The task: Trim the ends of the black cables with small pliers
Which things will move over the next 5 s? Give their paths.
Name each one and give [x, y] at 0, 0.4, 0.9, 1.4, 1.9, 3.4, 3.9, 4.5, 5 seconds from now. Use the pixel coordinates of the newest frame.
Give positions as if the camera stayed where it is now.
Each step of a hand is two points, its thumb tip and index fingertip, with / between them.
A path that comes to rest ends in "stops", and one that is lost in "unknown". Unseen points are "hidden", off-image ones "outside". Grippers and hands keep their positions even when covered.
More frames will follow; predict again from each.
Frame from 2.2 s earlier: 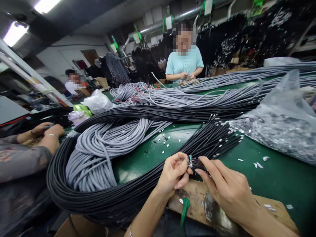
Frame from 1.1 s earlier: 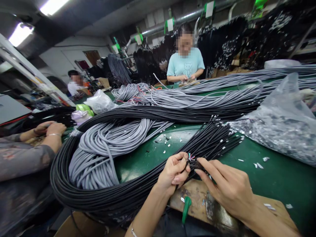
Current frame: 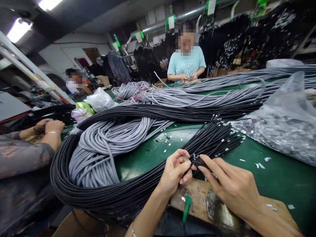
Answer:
small dark cutting pliers: [200, 162] [218, 162] [219, 171] [225, 167] [222, 174] [219, 176] [228, 174] [208, 171] [212, 172]
black cable with exposed wire ends: [190, 161] [192, 165] [195, 168] [197, 171] [199, 170] [199, 169] [195, 169] [192, 170] [191, 169]
left hand: [192, 162]/[189, 158] [198, 169]/[192, 162] [194, 168]/[193, 166] [199, 174]/[202, 172] [201, 175]/[201, 168] [195, 171]/[202, 167] [190, 169]/[199, 167] [191, 177]/[200, 183] [193, 171]/[194, 162]
right hand: [202, 168]/[200, 157] [208, 163]/[204, 157] [201, 167]/[197, 169] [205, 161]/[201, 163] [206, 168]/[203, 170] [213, 173]/[203, 170] [213, 173]/[203, 164] [205, 172]/[196, 163] [206, 171]/[198, 167]

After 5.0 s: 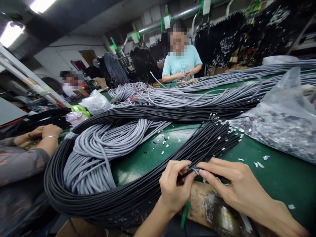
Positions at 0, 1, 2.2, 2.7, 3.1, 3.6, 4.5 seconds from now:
small dark cutting pliers: [210, 174] [219, 175] [226, 170] [220, 173] [217, 174] [219, 175] [222, 181]
black cable with exposed wire ends: [189, 171] [196, 174] [193, 169] [193, 168] [193, 169] [194, 174] [199, 180]
left hand: [191, 173]/[191, 164] [200, 174]/[203, 181] [195, 168]/[197, 181] [195, 167]/[196, 179] [194, 167]/[192, 168] [196, 172]/[191, 167] [193, 180]/[193, 186]
right hand: [204, 173]/[195, 169] [206, 176]/[205, 179] [203, 167]/[200, 169] [201, 168]/[197, 169] [201, 170]/[197, 172] [196, 172]/[202, 180] [199, 177]/[196, 181]

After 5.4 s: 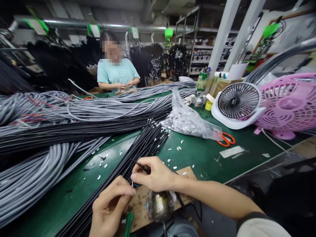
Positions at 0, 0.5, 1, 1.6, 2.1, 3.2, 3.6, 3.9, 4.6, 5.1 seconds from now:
small dark cutting pliers: [145, 169] [149, 165] [152, 162] [149, 163] [145, 185] [152, 156] [155, 163] [148, 164] [152, 172] [158, 154]
black cable with exposed wire ends: [132, 185] outside outside outside outside hidden hidden hidden hidden hidden
black cable with foil tip: hidden hidden hidden [127, 199] [126, 189] [146, 177] [123, 169] [129, 168] [135, 172] [136, 175]
left hand: [129, 194]/[134, 195] outside outside outside [129, 171]/[134, 161] [143, 179]/[148, 177] [121, 168]/[130, 176] [128, 171]/[135, 170] [134, 174]/[138, 175] [134, 175]/[138, 179]

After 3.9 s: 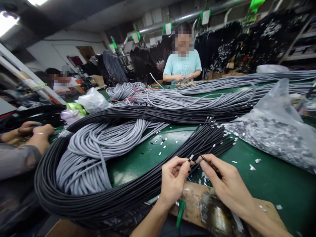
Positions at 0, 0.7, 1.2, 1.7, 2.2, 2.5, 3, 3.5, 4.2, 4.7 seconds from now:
small dark cutting pliers: [212, 167] [216, 178] [228, 162] [236, 174] [200, 165] [198, 167] [214, 182] [199, 166] [203, 169] [210, 177]
black cable with foil tip: [189, 160] [194, 167] [195, 170] [182, 160] [190, 165] [190, 165] [195, 169] [188, 164] [191, 166] [191, 172]
left hand: [190, 162]/[194, 165] [193, 168]/[195, 171] [194, 170]/[196, 175] [187, 162]/[188, 175] [191, 165]/[194, 168] [191, 166]/[193, 169] [194, 169]/[196, 176] [189, 161]/[191, 174] [194, 168]/[191, 173] [195, 174]/[196, 179]
right hand: [200, 164]/[196, 162] [204, 172]/[200, 171] [207, 157]/[205, 155] [208, 168]/[211, 178] [198, 170]/[199, 159] [199, 173]/[198, 163] [205, 173]/[199, 170] [197, 169]/[200, 158] [199, 169]/[200, 164] [200, 170]/[198, 171]

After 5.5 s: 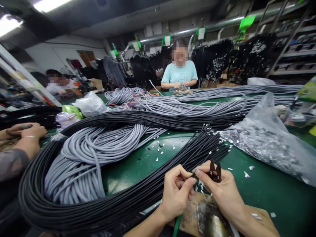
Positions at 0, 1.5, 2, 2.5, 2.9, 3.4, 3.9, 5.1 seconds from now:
small dark cutting pliers: [215, 173] [212, 174] [204, 182] [204, 186] [208, 185] [213, 174] [214, 183] [212, 183]
black cable with foil tip: [193, 175] [193, 179] [184, 179] [188, 183] [188, 182] [189, 179] [192, 180] [191, 175]
left hand: [197, 176]/[190, 182] [195, 182]/[198, 183] [183, 183]/[191, 195] [187, 189]/[198, 196] [189, 186]/[191, 184] [187, 181]/[191, 183] [190, 182]/[194, 184] [191, 175]/[193, 174]
right hand: [194, 170]/[195, 175] [194, 177]/[195, 182] [196, 178]/[191, 177] [194, 184]/[189, 187] [193, 183]/[191, 189] [197, 173]/[197, 178] [203, 179]/[195, 179] [200, 176]/[194, 177]

